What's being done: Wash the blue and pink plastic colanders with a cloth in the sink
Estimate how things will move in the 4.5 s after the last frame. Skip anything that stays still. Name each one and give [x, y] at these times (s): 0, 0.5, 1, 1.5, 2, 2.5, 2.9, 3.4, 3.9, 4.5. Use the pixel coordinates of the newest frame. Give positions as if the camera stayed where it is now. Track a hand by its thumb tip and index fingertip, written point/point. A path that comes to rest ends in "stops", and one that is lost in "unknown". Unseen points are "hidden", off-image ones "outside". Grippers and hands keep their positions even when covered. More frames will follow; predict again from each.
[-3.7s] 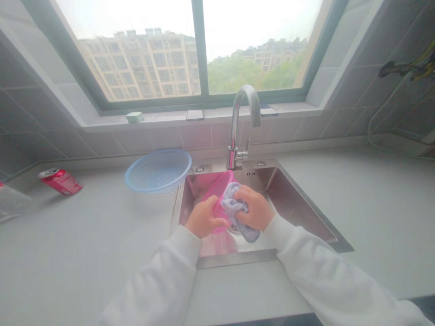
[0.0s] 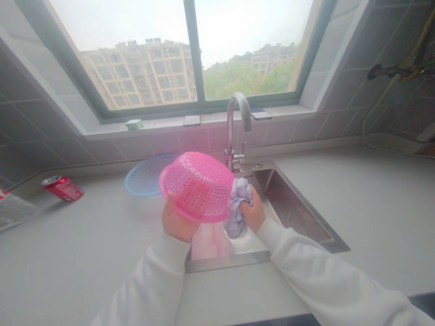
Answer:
pink plastic colander: [198, 187] [190, 184] [205, 182] [210, 196] [212, 200] [216, 209] [219, 209] [223, 214] stops
light purple cloth: [237, 206] [229, 213] [225, 221] [238, 206] [236, 211] [238, 210] [241, 208] [251, 204] stops
left hand: [170, 189]/[192, 180] [201, 198]/[212, 187] [222, 215]/[231, 199] [233, 221]/[231, 221] [231, 229]/[231, 225] [227, 233]/[231, 234] [222, 234]/[228, 235] [222, 238]/[219, 244] [222, 234]/[218, 239] [223, 234]/[224, 236]
right hand: [240, 200]/[239, 195] [225, 215]/[226, 209] [219, 230]/[222, 226] [237, 211]/[235, 207] [235, 209]/[234, 203] [239, 214]/[236, 209] [242, 205]/[237, 199] [249, 195]/[246, 192] stops

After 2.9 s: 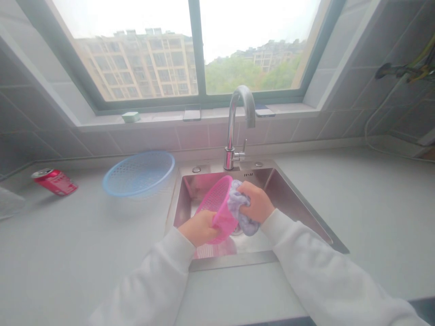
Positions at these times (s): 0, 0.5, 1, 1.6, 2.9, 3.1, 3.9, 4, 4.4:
pink plastic colander: [217, 207] [222, 213] [223, 213] [223, 213] [223, 214] [225, 213] [211, 202] [214, 205] [221, 213]
light purple cloth: [241, 206] [251, 203] [251, 204] [249, 203] [249, 203] [248, 202] [234, 214] [238, 209] [250, 205]
left hand: [220, 233]/[226, 234] [220, 237]/[217, 243] [220, 233]/[216, 238] [221, 233]/[222, 235] [222, 231]/[220, 235] [222, 227]/[223, 230] [222, 222]/[221, 226] [220, 225]/[219, 230] [220, 235]/[236, 212]
right hand: [242, 204]/[237, 197] [249, 193]/[246, 191] [248, 193]/[246, 190] [247, 193]/[245, 190] [248, 193]/[246, 189] [246, 196]/[243, 192] [236, 211]/[231, 206] [239, 207]/[235, 200] [248, 194]/[244, 191]

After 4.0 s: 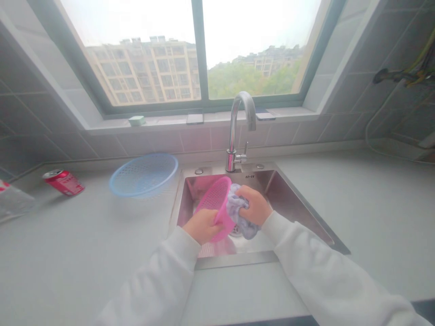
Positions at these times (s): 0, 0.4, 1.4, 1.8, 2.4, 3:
pink plastic colander: [216, 206] [223, 214] [227, 215] [227, 213] [223, 209] [222, 210]
light purple cloth: [240, 210] [251, 206] [252, 201] [249, 203] [248, 205] [243, 210]
left hand: [222, 226]/[222, 230] [222, 234]/[238, 213] [224, 230]/[227, 217] [226, 221]/[230, 210] [225, 223]/[218, 219] [223, 220]/[216, 218]
right hand: [241, 208]/[236, 201] [250, 196]/[245, 193] [252, 190]/[248, 188] [249, 196]/[245, 193] [249, 198]/[244, 193] [243, 204]/[239, 199]

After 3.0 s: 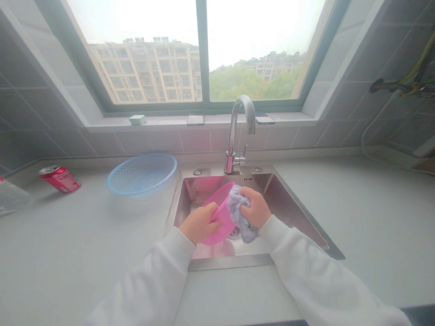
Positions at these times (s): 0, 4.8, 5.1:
light purple cloth: [240, 212] [235, 228] [260, 201]
right hand: [240, 206]/[236, 202] [240, 225]/[236, 220] [265, 190]/[264, 184]

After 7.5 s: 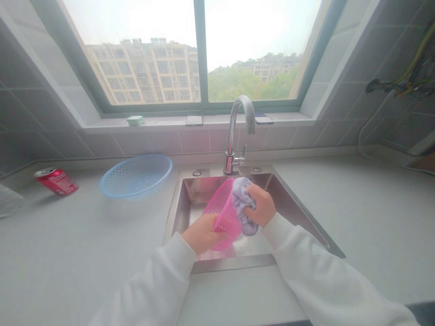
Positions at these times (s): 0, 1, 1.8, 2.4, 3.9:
pink plastic colander: [222, 212] [227, 219] [226, 222] [217, 214] [218, 195]
left hand: [229, 237]/[233, 233] [224, 242]/[231, 240] [226, 240]/[232, 230] [215, 233]/[227, 224] [194, 205]/[194, 206]
right hand: [245, 203]/[247, 201] [250, 198]/[251, 196] [246, 196]/[247, 196] [240, 202]/[236, 194] unknown

